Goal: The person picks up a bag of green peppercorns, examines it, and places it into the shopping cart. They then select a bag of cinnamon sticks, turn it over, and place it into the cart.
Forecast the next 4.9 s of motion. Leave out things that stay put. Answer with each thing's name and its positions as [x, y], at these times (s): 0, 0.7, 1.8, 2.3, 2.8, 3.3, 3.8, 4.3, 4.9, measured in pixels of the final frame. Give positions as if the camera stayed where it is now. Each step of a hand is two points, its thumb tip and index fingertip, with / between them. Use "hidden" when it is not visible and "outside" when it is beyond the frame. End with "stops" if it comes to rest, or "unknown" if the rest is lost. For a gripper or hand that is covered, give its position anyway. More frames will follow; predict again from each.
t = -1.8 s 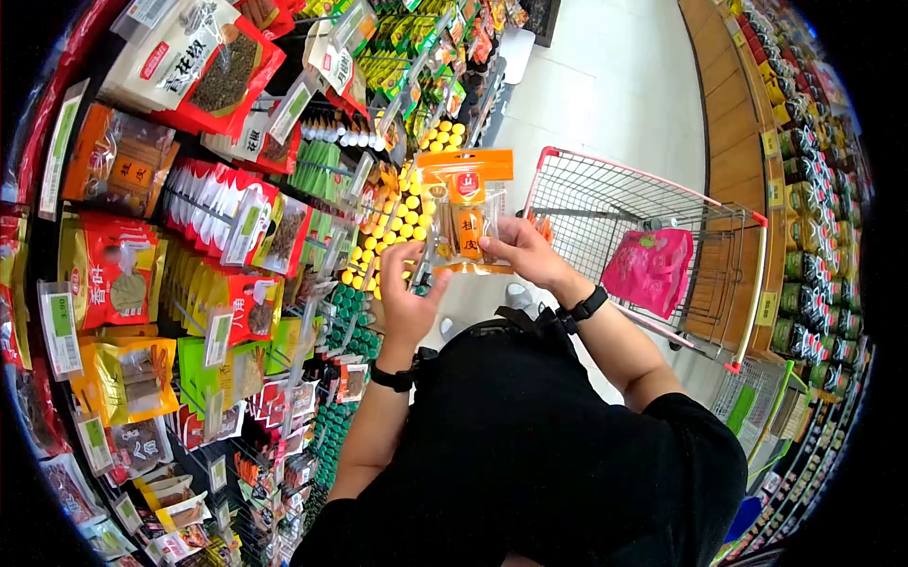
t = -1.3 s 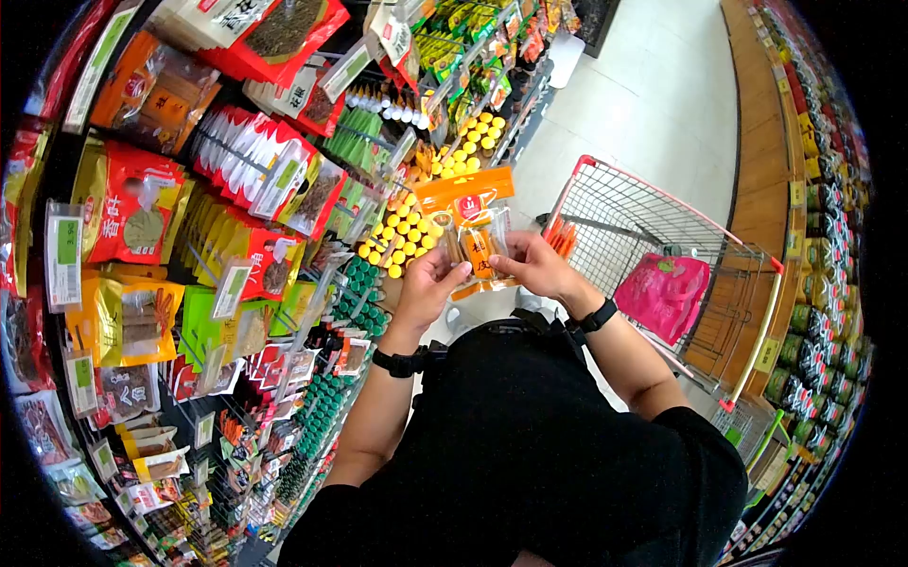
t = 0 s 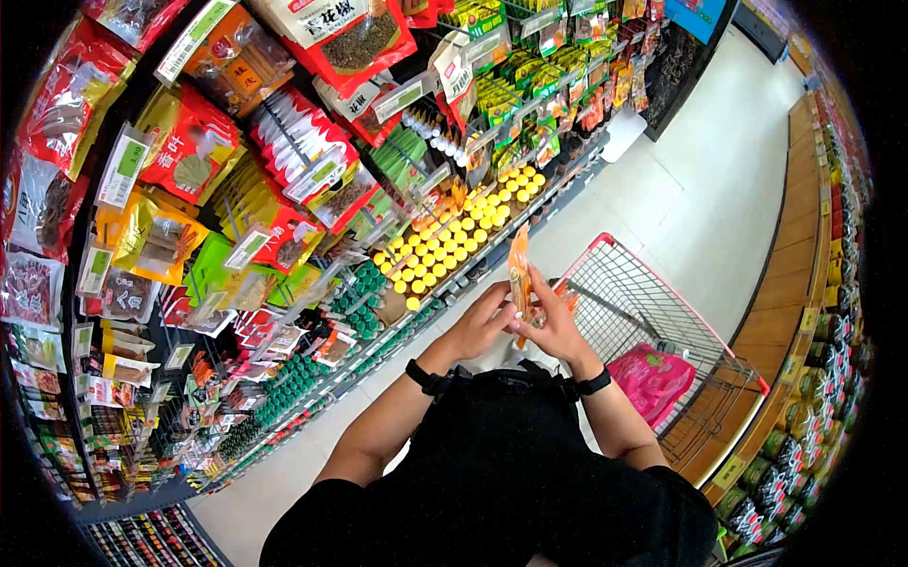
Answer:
orange bag of cinnamon sticks: [521, 281] [490, 234] [260, 41] [249, 55] [254, 46] [255, 45] [258, 37] [254, 38] [245, 43]
left hand: [516, 307]/[522, 282] [472, 318]/[468, 256] [360, 304]/[370, 278] [356, 300]/[367, 276] [356, 295]/[366, 274] [356, 297]/[366, 277] stops
right hand: [510, 325]/[529, 266] [457, 288]/[471, 216] [263, 86]/[224, 57] [261, 101]/[207, 66] [254, 85]/[212, 53] [249, 84]/[223, 58] [249, 82]/[227, 54] [251, 79]/[212, 53] [242, 69]/[199, 58]

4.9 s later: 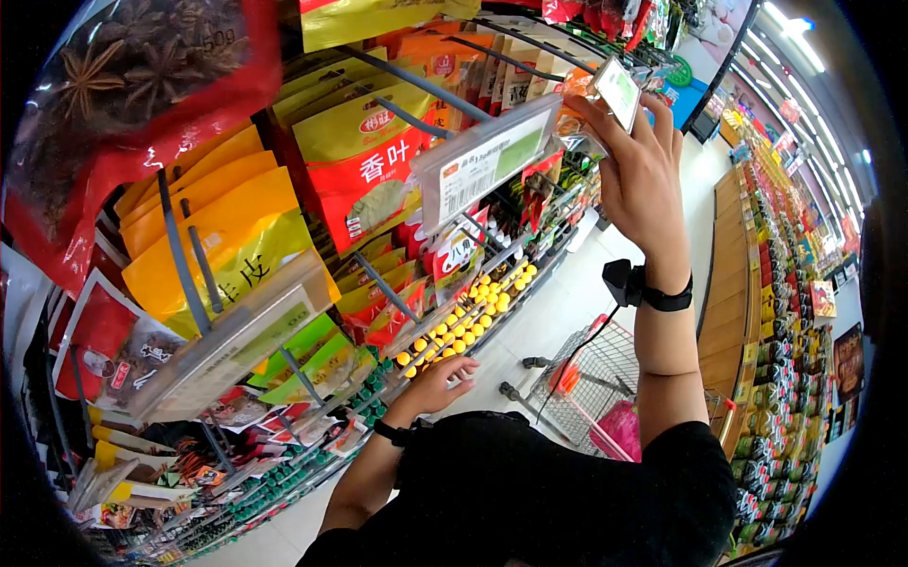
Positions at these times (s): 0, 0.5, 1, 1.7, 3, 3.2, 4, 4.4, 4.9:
orange bag of cinnamon sticks: [575, 111] [574, 107] [572, 106] [543, 94] [466, 106] [466, 106] [466, 106] [466, 106] hidden
orange bag of cinnamon sticks: hidden hidden hidden hidden hidden hidden [558, 388] [582, 399] [604, 392]
left hand: [471, 384]/[477, 366] [478, 384]/[480, 368] [476, 382]/[480, 366] [476, 382]/[479, 364] [556, 391]/[557, 379] [588, 387]/[588, 377] [518, 429]/[513, 427] [516, 417]/[508, 407] [474, 464]/[461, 458]
right hand: [616, 154]/[578, 99] [614, 155]/[572, 98] [614, 153]/[572, 105] [576, 151]/[541, 98] [647, 305]/[645, 305] [619, 350]/[615, 350] [558, 402]/[557, 402] [582, 393]/[578, 396] [602, 384]/[605, 382]

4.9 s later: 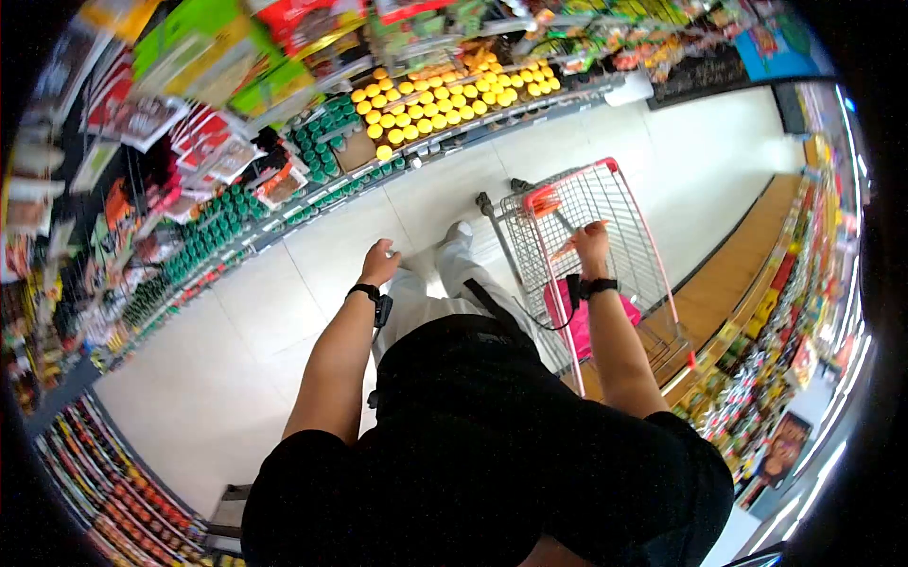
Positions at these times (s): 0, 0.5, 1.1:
orange bag of cinnamon sticks: [576, 241] [343, 264] [313, 218]
left hand: [399, 252]/[389, 242] [336, 264]/[337, 258] [317, 250]/[301, 227]
right hand: [579, 230]/[583, 230] [361, 271]/[360, 265] [343, 223]/[334, 210]

